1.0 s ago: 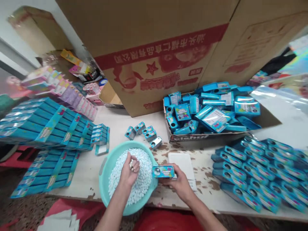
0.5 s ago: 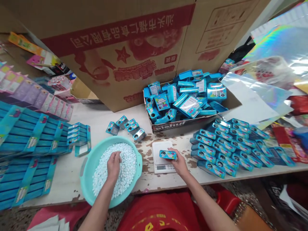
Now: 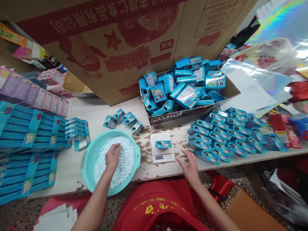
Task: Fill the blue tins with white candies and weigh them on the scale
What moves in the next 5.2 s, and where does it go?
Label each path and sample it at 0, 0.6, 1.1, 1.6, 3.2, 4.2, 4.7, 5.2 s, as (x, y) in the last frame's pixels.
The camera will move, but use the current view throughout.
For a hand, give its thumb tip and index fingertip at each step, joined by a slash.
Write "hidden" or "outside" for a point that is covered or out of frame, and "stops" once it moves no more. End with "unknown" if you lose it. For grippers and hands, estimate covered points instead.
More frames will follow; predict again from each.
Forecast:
blue candy tin: (163, 145) (163, 145) (163, 145) (163, 145) (163, 145) (163, 145) (113, 127) (99, 125)
left hand: (120, 146)/(120, 145) (132, 141)/(134, 139) (130, 147)/(130, 143) (116, 152)/(117, 151) (161, 148)/(164, 146) (158, 142)/(154, 136) (114, 128)/(106, 125) (100, 124)/(93, 122)
right hand: (179, 157)/(181, 150) (183, 165)/(184, 161) (185, 165)/(185, 163) (181, 165)/(181, 162) unknown

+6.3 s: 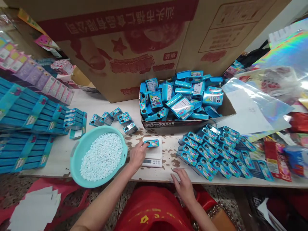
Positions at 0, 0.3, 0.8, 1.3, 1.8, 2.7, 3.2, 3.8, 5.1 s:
blue candy tin: (152, 143) (151, 144) (151, 144) (154, 144) (112, 156) (149, 150) (153, 149) (153, 149) (135, 162)
left hand: (147, 148)/(148, 145) (130, 150)/(132, 146) (129, 147)/(131, 146) (154, 148)/(156, 140) (103, 141)/(111, 142) (110, 146)/(108, 143) (117, 143)/(117, 140) (131, 141)/(132, 138) (126, 143)/(130, 146)
right hand: (173, 175)/(172, 171) (173, 164)/(173, 160) (163, 168)/(163, 166) (163, 163)/(166, 155) (109, 163)/(117, 157) (146, 155)/(150, 148) (165, 160)/(167, 151) (183, 159)/(183, 159) (132, 167)/(138, 160)

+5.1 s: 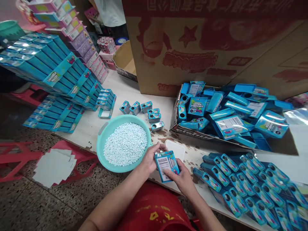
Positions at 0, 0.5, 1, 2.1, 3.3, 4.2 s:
blue candy tin: (167, 166) (176, 160) (157, 122) (142, 113) stops
blue candy tin: (208, 180) (208, 180) (208, 180) (200, 170) (192, 156) (192, 156)
white digital scale: (175, 154) (175, 154) (175, 154) (175, 154) (188, 161) (188, 162)
teal basin of white candies: (124, 143) (124, 143) (124, 143) (124, 143) (124, 143) (141, 153)
left hand: (160, 141)/(163, 146) (135, 131)/(136, 135) (158, 127)/(158, 119) (146, 131)/(146, 129) (184, 153)/(182, 153) (162, 166)/(162, 166)
right hand: (165, 169)/(168, 162) (172, 165)/(176, 156) (178, 157)/(185, 148) (204, 175)/(201, 173) (207, 170)/(197, 167) (201, 178)/(206, 167)

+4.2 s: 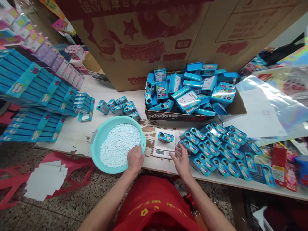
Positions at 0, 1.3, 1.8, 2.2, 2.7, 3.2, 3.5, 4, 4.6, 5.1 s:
blue candy tin: (166, 137) (146, 148) (165, 138) (165, 138) (165, 138) (165, 138) (162, 133) (149, 153) (144, 154) (139, 143)
blue candy tin: (190, 146) (190, 146) (190, 146) (186, 145) (185, 160) (182, 168) (182, 161) (182, 163) stops
left hand: (139, 151)/(140, 152) (122, 132)/(124, 139) (127, 134)/(129, 136) (130, 134)/(132, 135) (132, 136)/(133, 138) (161, 141)/(164, 133) (160, 133)/(158, 126) (138, 133)/(147, 137) (132, 136)/(136, 136) (137, 146)/(137, 137)
right hand: (171, 152)/(177, 143) (143, 153)/(147, 145) (165, 141)/(168, 136) (185, 145)/(185, 147) (186, 163)/(187, 164) (182, 169)/(184, 166) (182, 162)/(185, 159) (147, 154)/(151, 148) (141, 156)/(145, 150) (149, 156)/(156, 142)

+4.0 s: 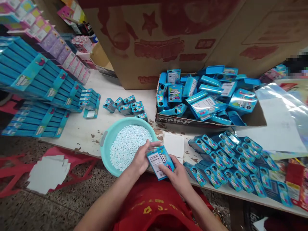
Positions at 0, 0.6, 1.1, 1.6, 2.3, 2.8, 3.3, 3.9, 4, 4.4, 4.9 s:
blue candy tin: (160, 162) (154, 162) (152, 151) (110, 119) (108, 121) stops
blue candy tin: (195, 173) (195, 173) (195, 173) (193, 171) (173, 145) (175, 145) (175, 143) (147, 156) (147, 157) (151, 156) (177, 147)
left hand: (150, 140)/(158, 144) (142, 142)/(146, 142) (150, 157)/(150, 145) (111, 120)/(105, 118) (130, 136)/(131, 132) (149, 139)/(150, 135) (151, 140)/(151, 137) (137, 136)/(142, 139) (138, 137)/(142, 139) (138, 135)/(140, 138) (140, 138)/(138, 134)
right hand: (160, 165)/(162, 157) (154, 166)/(156, 158) (161, 166)/(168, 151) (192, 170)/(198, 168) (170, 147)/(177, 138) (191, 164)/(196, 155) (177, 147)/(178, 143) (147, 150)/(152, 154) (146, 150)/(151, 154) (151, 163)/(153, 154) (177, 152)/(182, 145)

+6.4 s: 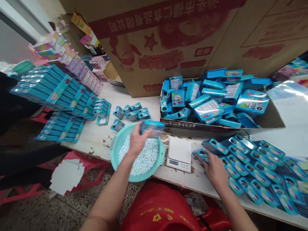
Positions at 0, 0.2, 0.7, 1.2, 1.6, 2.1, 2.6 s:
blue candy tin: (152, 128) (98, 128) (108, 134) stops
blue candy tin: (202, 156) (201, 154) (181, 147) (185, 147) (187, 148) (162, 161) (155, 166)
left hand: (150, 130)/(144, 122) (100, 128)/(88, 126) (108, 132)/(100, 127) (164, 136)/(165, 129) (185, 151)/(190, 141) (155, 138)/(162, 144) (148, 143)/(152, 146)
right hand: (202, 157)/(204, 153) (200, 157)/(206, 150) (184, 153)/(191, 142) (213, 181)/(218, 180) (212, 178)/(217, 175) (161, 165)/(166, 162) (153, 170)/(160, 165)

